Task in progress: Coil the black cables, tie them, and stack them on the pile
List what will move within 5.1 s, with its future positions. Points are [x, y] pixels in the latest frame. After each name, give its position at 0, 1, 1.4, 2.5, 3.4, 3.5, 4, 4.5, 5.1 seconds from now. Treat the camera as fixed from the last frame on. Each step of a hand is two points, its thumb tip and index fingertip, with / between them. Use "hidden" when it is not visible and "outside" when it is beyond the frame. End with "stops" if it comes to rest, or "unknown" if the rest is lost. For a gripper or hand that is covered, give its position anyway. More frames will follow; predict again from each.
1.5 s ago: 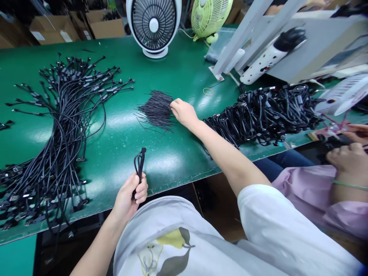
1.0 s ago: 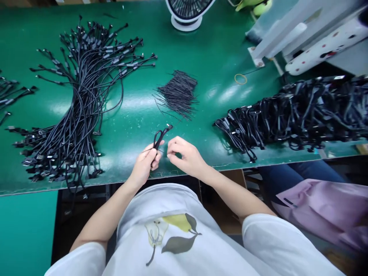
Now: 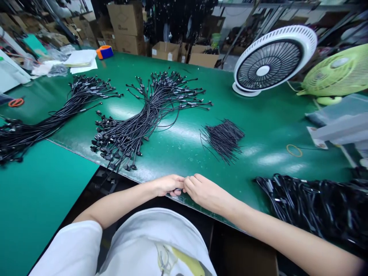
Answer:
black cable: [178, 189] [189, 165] [190, 167] [193, 160] [197, 161] [197, 161] [295, 194] hidden hidden
left hand: [190, 189]/[185, 187] [185, 176]/[191, 177] [187, 173]/[186, 181] [191, 162]/[190, 155] [196, 157]/[199, 152] [197, 159]/[198, 153] [155, 160]/[155, 146] [127, 168]/[122, 158] [93, 185]/[98, 184]
right hand: [191, 187]/[189, 188] [193, 168]/[191, 173] [194, 169]/[191, 175] [196, 168]/[199, 163] [198, 169]/[196, 157] [198, 169]/[197, 157] [283, 189]/[284, 189] [199, 172]/[197, 167] [108, 176]/[102, 172]

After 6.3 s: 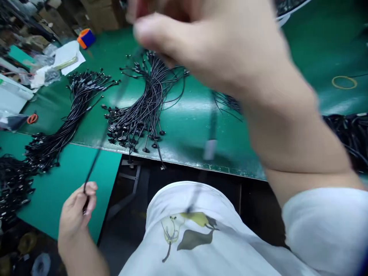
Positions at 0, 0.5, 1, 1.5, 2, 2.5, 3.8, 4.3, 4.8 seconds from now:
black cable: [131, 61] [181, 147] [206, 135] [216, 130] [191, 117] [209, 134] [226, 153] [233, 150] [215, 138]
left hand: [86, 188]/[89, 192] [180, 154]/[184, 155] [184, 139]/[185, 151] [202, 134]/[208, 144] [184, 119]/[191, 123] [209, 135]/[207, 147] [227, 153]/[227, 164] [235, 154]/[236, 160] [216, 141]/[219, 144]
right hand: [154, 43]/[155, 51] [200, 158]/[203, 160] [228, 132]/[225, 134] [251, 124]/[241, 128] [233, 153]/[227, 154] [225, 122]/[219, 135] [231, 116]/[224, 135] [238, 115]/[231, 136] [242, 119]/[225, 126]

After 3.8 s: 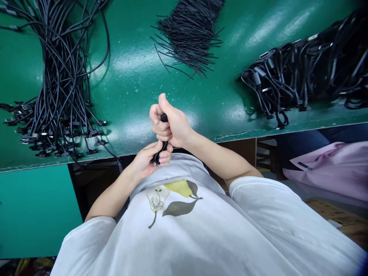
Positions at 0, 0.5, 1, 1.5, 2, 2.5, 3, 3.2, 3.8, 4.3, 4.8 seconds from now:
black cable: [163, 142] [169, 137] [154, 120] [135, 115] [155, 133] [162, 127] [152, 104] [148, 107] [156, 112] [152, 137] [160, 119]
black twist tie: hidden hidden hidden hidden hidden hidden [215, 10] [218, 13] [149, 116] hidden hidden
left hand: [165, 141]/[170, 150] [173, 139]/[178, 143] [156, 124]/[160, 127] [134, 113]/[141, 118] [156, 131]/[157, 139] [161, 130]/[162, 135] [148, 106]/[151, 117] [147, 109]/[151, 119] [153, 115]/[159, 111] [158, 130]/[161, 134] [158, 122]/[161, 120]
right hand: [157, 90]/[156, 119] [164, 88]/[163, 119] [169, 92]/[159, 102] [144, 137]/[143, 137] [157, 130]/[159, 128] [161, 134]/[167, 130] outside/[217, 11] outside/[221, 17] [164, 108]/[165, 114] [155, 135]/[159, 133] [156, 124]/[157, 125]

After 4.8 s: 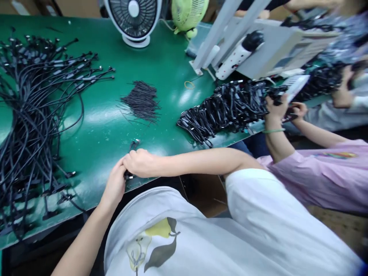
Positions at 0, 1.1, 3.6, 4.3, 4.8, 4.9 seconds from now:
left hand: [130, 160]/[132, 158] [132, 160]/[129, 151] outside unknown
right hand: [128, 162]/[129, 163] [135, 157]/[137, 160] [103, 145]/[107, 143] [80, 128]/[86, 131] outside outside

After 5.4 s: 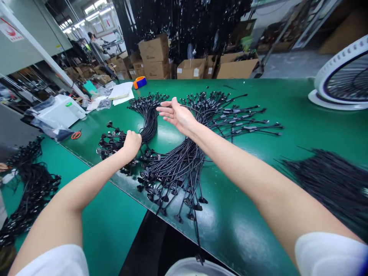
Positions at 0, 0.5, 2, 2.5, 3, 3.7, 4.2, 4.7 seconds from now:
black cable: [173, 107] [170, 95] hidden hidden outside outside [292, 230] [301, 243]
bundle of uncoiled black cables: [144, 134] [152, 144] [160, 141] stops
left hand: [142, 141]/[140, 139] [144, 151]/[151, 147] [265, 196]/[252, 200] unknown
right hand: [173, 94]/[161, 105] [175, 75]/[159, 96] unknown

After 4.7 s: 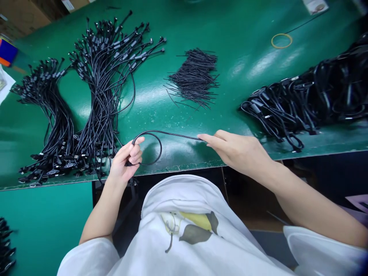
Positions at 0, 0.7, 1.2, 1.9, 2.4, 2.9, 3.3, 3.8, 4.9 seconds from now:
black cable: [158, 134] [157, 134] [152, 135] [149, 134] [171, 125] [174, 154] [175, 165] [178, 169] [185, 158]
left hand: [137, 144]/[142, 139] [125, 140]/[134, 139] [123, 138]/[137, 139] [146, 141]/[152, 136] [205, 143]/[208, 133] [175, 160]/[172, 173] [177, 170]/[176, 171] [182, 172]/[186, 182] [186, 153]/[184, 166]
right hand: [215, 144]/[201, 137] [216, 140]/[208, 135] [214, 140]/[210, 133] [188, 156]/[189, 155] [181, 130]/[180, 134] [178, 138]/[177, 146] [174, 134]/[167, 142] [172, 132]/[173, 148] [190, 117]/[186, 133]

